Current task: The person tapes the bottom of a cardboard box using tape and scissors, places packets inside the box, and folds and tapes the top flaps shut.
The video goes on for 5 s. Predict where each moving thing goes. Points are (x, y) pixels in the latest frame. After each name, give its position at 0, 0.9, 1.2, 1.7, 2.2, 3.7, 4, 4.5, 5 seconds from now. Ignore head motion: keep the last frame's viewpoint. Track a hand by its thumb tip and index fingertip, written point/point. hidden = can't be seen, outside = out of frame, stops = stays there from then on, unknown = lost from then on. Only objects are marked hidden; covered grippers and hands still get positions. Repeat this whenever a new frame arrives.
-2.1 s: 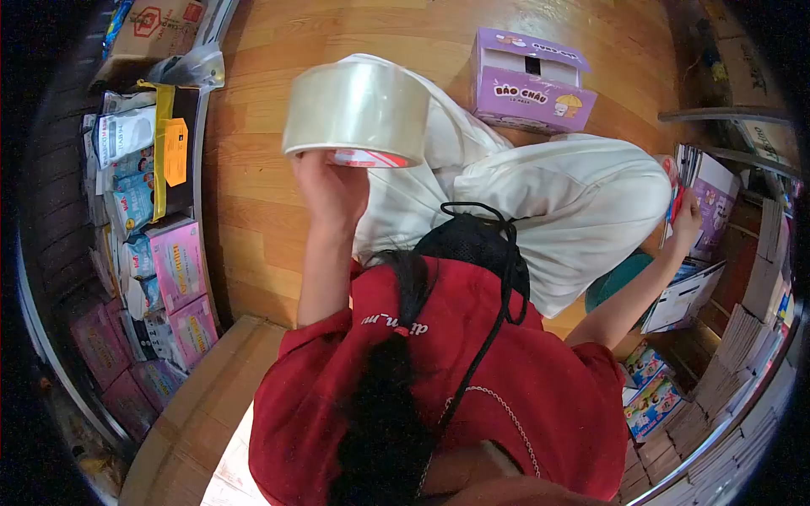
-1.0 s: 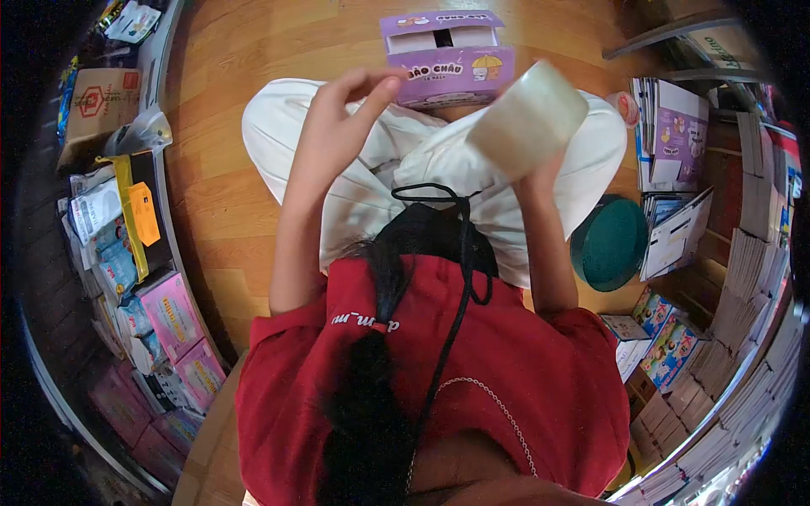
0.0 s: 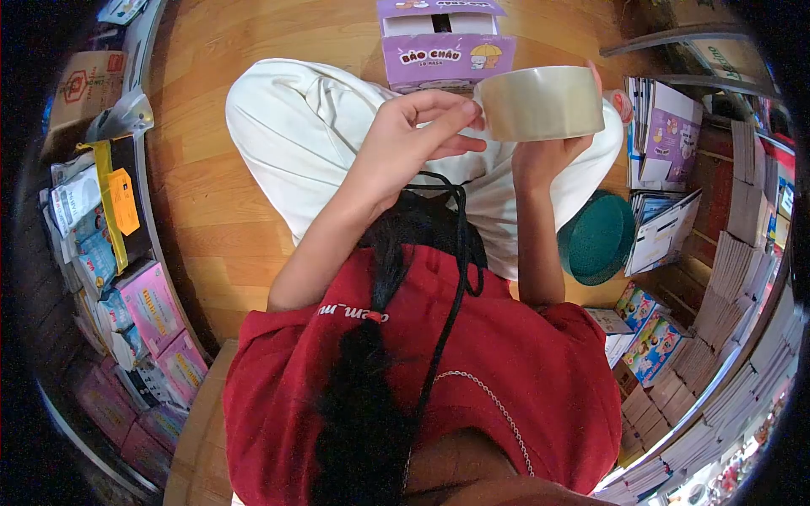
clear packing tape roll: (539, 104) (520, 87) (500, 99) outside outside (359, 12) stops
assembled purple cardboard box: (445, 46) (445, 46) (445, 46) (445, 46) (442, 40) (449, 45) (449, 45) (440, 45) (423, 47)
left hand: (469, 104)/(479, 112) (392, 79)/(398, 81) (325, 98)/(335, 92) (331, 40)/(345, 43) (364, 35)/(373, 42) (392, 49)/(379, 50) (387, 52)/(375, 46) (374, 39)/(368, 37) (382, 38)/outside
right hand: (552, 90)/(576, 66) (544, 95)/(565, 53) (519, 125)/(523, 56) outside outside (342, 21)/outside stops

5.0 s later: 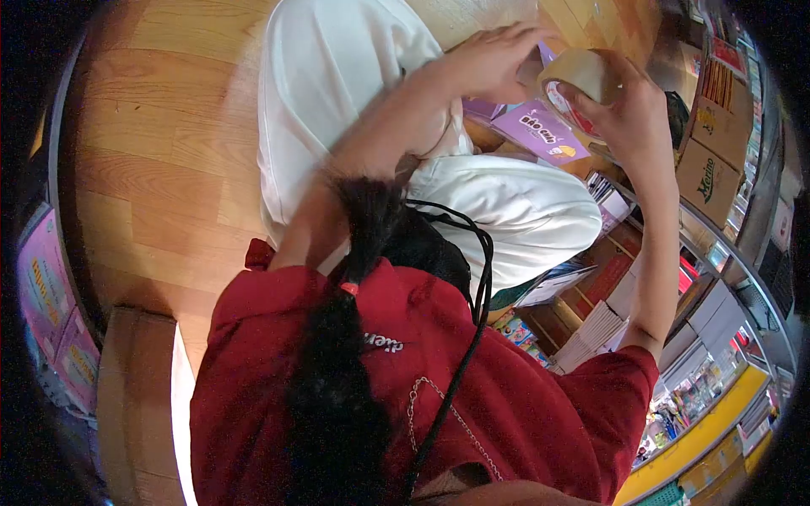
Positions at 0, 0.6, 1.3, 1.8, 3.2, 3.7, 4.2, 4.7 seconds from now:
clear packing tape roll: (582, 94) (586, 94) (579, 114) (562, 99) (587, 121) (594, 148) (588, 159) (578, 161)
left hand: (530, 87)/(554, 37) (510, 100)/(543, 60) (508, 99)/(544, 61) (509, 92)/(544, 63) (536, 51)/(514, 44) (544, 50)/(518, 43) stops
right hand: (564, 84)/(595, 57) (574, 93)/(603, 63) (583, 107)/(592, 93) (552, 96)/(565, 83) (612, 120)/(589, 109) (610, 140)/(593, 142) (599, 150)/(591, 147) (582, 152)/(578, 153)

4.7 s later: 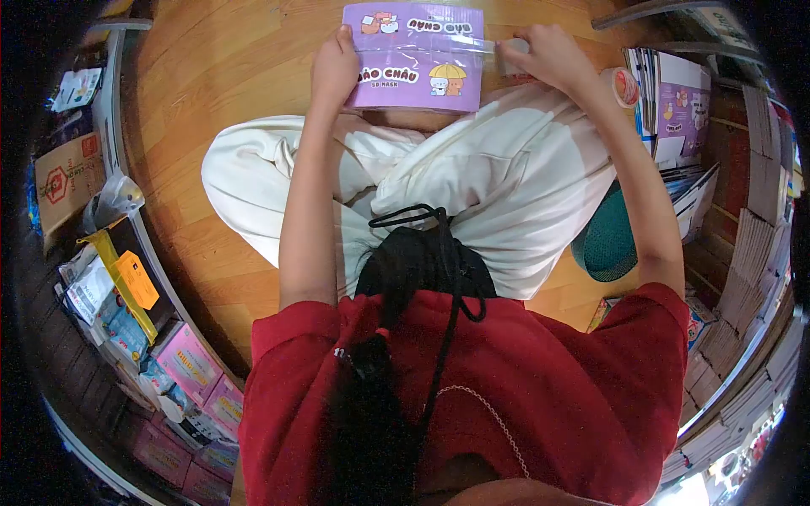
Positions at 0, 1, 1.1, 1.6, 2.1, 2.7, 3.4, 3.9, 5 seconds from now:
clear packing tape roll: (519, 58) (497, 59) (494, 62) (429, 79) (423, 91) (423, 97) (429, 108) (416, 111) (365, 104)
assembled purple cardboard box: (413, 57) (411, 55) (407, 50) (368, 25) (368, 25) (369, 24) (388, 15) (419, 22) (374, 29)
red-handled scissors: hidden hidden hidden hidden hidden hidden hidden (591, 150) (688, 143)
left hand: (345, 27)/(349, 36) (433, 23)/(367, 8) (434, 18)/outside outside unknown
right hand: (500, 47)/(519, 49) (483, 54)/(511, 56) (482, 53)/(510, 56) (422, 55)/(444, 79) (410, 60)/(441, 86) (422, 56)/(438, 96) (413, 66)/(429, 83) (587, 155)/(594, 141) (649, 147)/(664, 115)

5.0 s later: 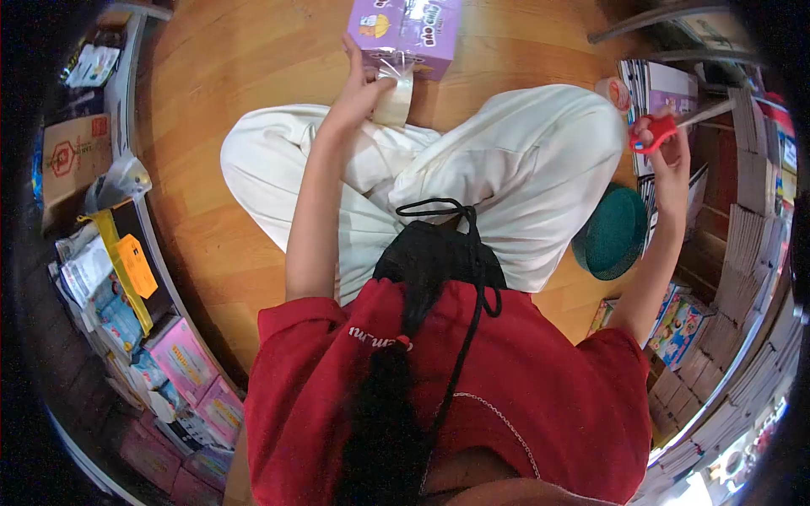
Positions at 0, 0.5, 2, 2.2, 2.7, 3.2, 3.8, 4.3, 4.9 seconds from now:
clear packing tape roll: (394, 96) (387, 97) (366, 94) (324, 121) (191, 195) (245, 226) stops
assembled purple cardboard box: (405, 30) (395, 36) (380, 38) (378, 36) (378, 36) (378, 36) (378, 36) (388, 25) (391, 29)
red-handled scissors: (675, 125) (469, 91) (429, 71) (429, 104) (548, 48) (504, 69) stops
left hand: (394, 81)/(343, 43) (390, 81)/(341, 40) (369, 84)/(341, 43) (331, 106)/(309, 63) (199, 205)/(150, 184) (266, 217)/(240, 211) (372, 74)/(374, 83) (389, 58)/(397, 60) (399, 54)/(403, 58)
right hand: (642, 135)/(653, 108) (486, 115)/(486, 89) (466, 91)/(449, 92) (457, 150)/(443, 113) (547, 59)/(573, 61) (509, 94)/(521, 86) (493, 17)/(504, 11) outside unknown

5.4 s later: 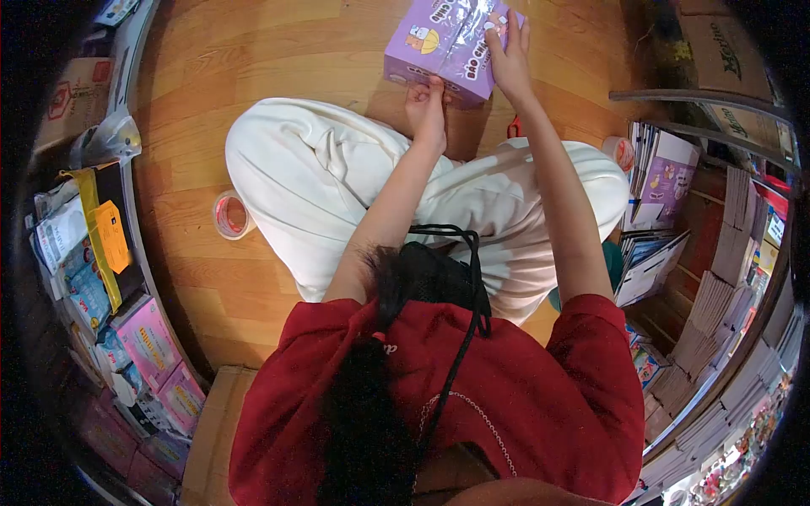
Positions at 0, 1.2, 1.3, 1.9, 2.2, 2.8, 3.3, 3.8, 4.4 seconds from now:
assembled purple cardboard box: (453, 47) (437, 53) (437, 53) (441, 59) (435, 54) (512, 63) (581, 237) (604, 318) (601, 400)
left hand: (435, 76)/(431, 89) (440, 42)/(396, 11) (441, 42)/(409, 7) (454, 69)/(445, 18) (444, 101)/(457, 40) (455, 137)/(504, 51) (476, 259)/(561, 258) (567, 374)/(597, 376) (597, 478)/(623, 462)
right hand: (489, 31)/(512, 12) (474, 41)/(487, 41) (471, 35)/(495, 17) (477, 39)/(503, 14) (470, 41)/(483, 41) (591, 67)/(558, 45) (578, 300)/(607, 224) (625, 351)/(635, 327) (599, 441)/(594, 444)

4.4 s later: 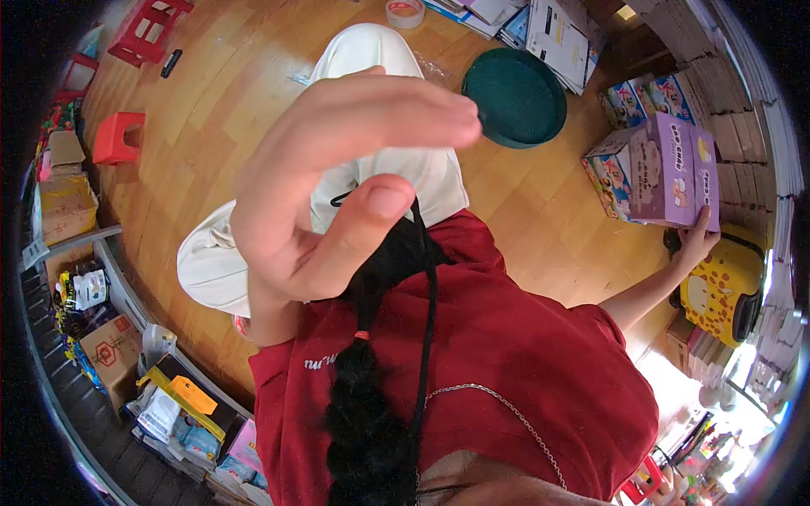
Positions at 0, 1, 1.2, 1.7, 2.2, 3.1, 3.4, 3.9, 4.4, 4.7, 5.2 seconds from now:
flattened purple cardboard box: (487, 8) (487, 8) (487, 8) (487, 8) (487, 8) (487, 8) (487, 8) outside outside outside outside
left hand: (400, 205)/(432, 115) (386, 187)/(354, 69) (257, 152)/(218, 45) (118, 101)/(105, 58) (169, 48)/(154, 22) (185, 19)/outside outside (206, 10)/outside (214, 22)/outside (190, 34)/(154, 7) unknown
right hand: (707, 207)/(712, 218) (664, 129)/(670, 125) (590, 65)/(594, 58) (479, 27)/(485, 17) (468, 30)/(483, 8) (473, 17)/outside (472, 18)/outside (484, 5)/outside outside outside outside

